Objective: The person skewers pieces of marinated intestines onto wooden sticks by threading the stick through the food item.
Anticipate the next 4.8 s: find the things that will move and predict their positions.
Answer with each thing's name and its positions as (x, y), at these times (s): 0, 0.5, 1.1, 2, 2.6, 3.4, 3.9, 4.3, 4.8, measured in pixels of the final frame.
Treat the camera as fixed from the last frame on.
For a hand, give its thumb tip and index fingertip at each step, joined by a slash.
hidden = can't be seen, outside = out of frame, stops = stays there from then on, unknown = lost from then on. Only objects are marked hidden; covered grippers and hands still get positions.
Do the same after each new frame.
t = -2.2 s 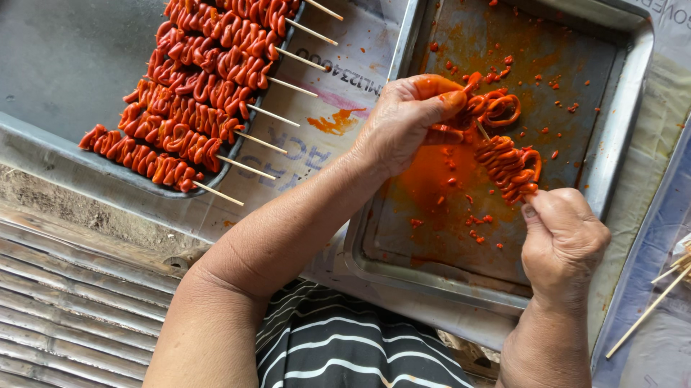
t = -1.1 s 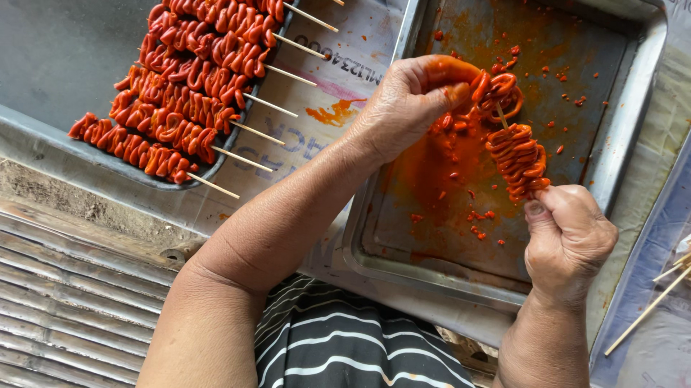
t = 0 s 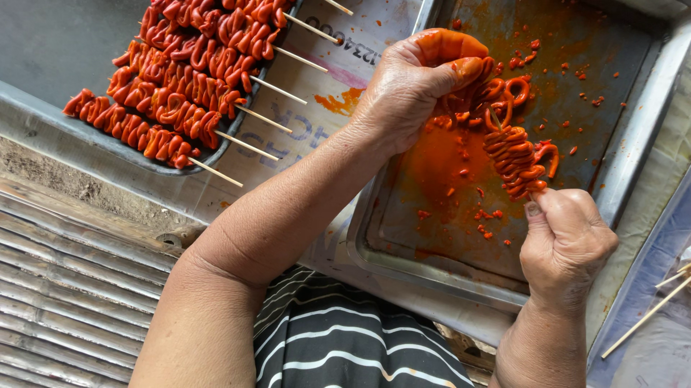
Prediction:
left hand: (475, 63)/(480, 52) (481, 62)/(493, 61) (502, 91)/(504, 91) (466, 73)/(474, 73) (470, 84)/(474, 87) (482, 87)/(487, 91) (481, 99)/(497, 87) (475, 67)/(482, 58) (474, 68)/(478, 56)

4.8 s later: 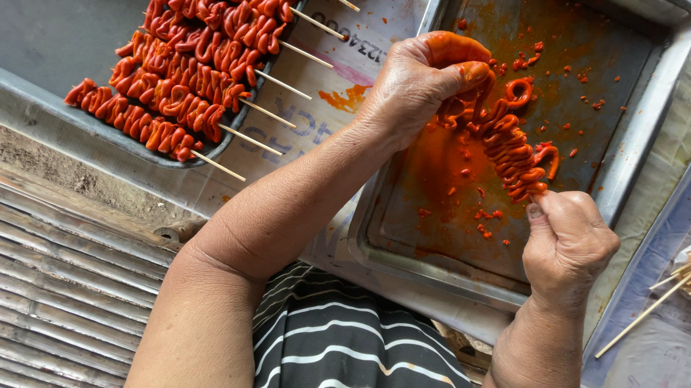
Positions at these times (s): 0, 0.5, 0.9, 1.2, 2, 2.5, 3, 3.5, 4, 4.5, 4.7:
wooden skewer threaded with red marinated intestine: (505, 145) (510, 147) (513, 147) (512, 145) (513, 150) (516, 150) (534, 153) (532, 146) (514, 146) stops
left hand: (482, 68)/(486, 57) (500, 91)/(499, 59) (481, 69)/(491, 89) (476, 64)/(486, 70) (493, 90)/(494, 93) (486, 93)/(499, 79) (501, 109)/(524, 84) (493, 93)/(504, 72) (481, 70)/(489, 54) (492, 83)/(494, 70) (494, 86)/(506, 78)
right hand: (530, 199)/(536, 198) (529, 202)/(532, 203) (532, 204)/(536, 206) (533, 205)/(538, 205) (535, 205)/(540, 203) (535, 212)/(538, 214) (544, 212)/(547, 217) (544, 203)/(547, 209) (534, 201)/(540, 203) stops

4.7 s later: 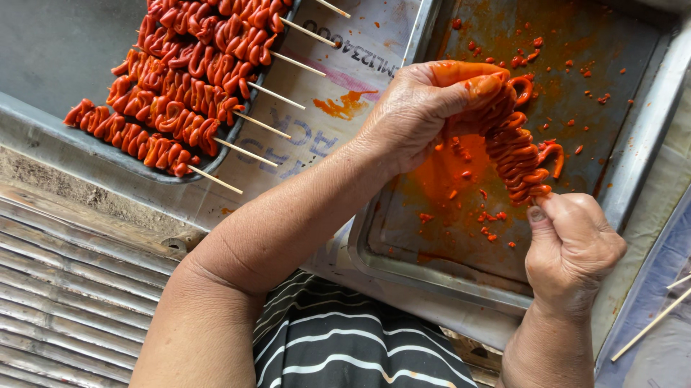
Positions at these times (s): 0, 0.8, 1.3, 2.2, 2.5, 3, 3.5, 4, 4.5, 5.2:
wooden skewer threaded with red marinated intestine: (511, 147) (542, 138) (506, 141) (520, 143) (519, 142) (524, 145) (514, 147) (563, 165) (518, 149) (509, 159)
left hand: (488, 83)/(501, 74) (502, 111)/(497, 103) (475, 67)/(493, 75) (481, 77)/(496, 71) (483, 80)/(496, 76) (486, 94)/(500, 93) (485, 80)/(498, 83) (522, 108)/(535, 108) (494, 79)/(505, 86) (502, 122)/(506, 106)
right hand: (532, 199)/(539, 204) (549, 206)/(548, 210) (535, 206)/(539, 208) (537, 207)/(536, 211) (539, 208)/(539, 211) (548, 202)/(554, 204) (535, 211)/(541, 214) (577, 225)/(584, 230) (537, 207)/(543, 211) (530, 216)/(538, 214)

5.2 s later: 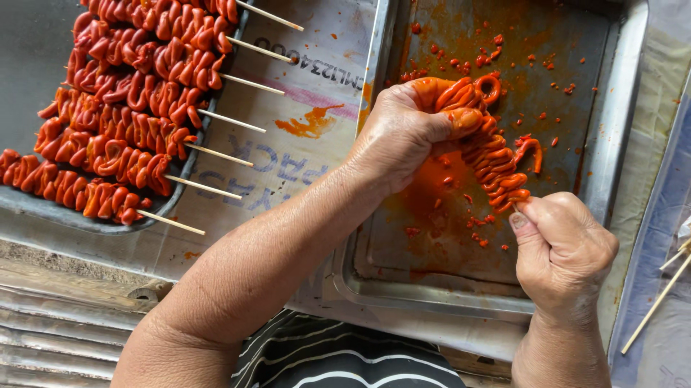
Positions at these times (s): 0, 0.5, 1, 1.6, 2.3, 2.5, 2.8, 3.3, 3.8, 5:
wooden skewer threaded with red marinated intestine: (487, 151) (488, 146) (495, 145) (504, 138) (503, 144) (498, 140) (498, 138) (490, 142) (483, 118) (472, 130)
left hand: (475, 113)/(476, 96) (484, 119)/(481, 99) (484, 118)/(485, 105) (469, 97)/(494, 73) (466, 100)/(470, 102) (456, 93)/(465, 94) (445, 82)/(459, 84) (460, 72)/(474, 73) (497, 149)/(504, 131) (479, 118)/(486, 95)
right hand: (517, 207)/(525, 205) (515, 205)/(524, 202) (526, 204)/(534, 206) (533, 209)/(533, 210) (522, 206)/(528, 206) (518, 207)/(521, 208) (521, 205)/(526, 208) (516, 205)/(522, 208) (512, 206)/(518, 200) (509, 203)/(515, 197)

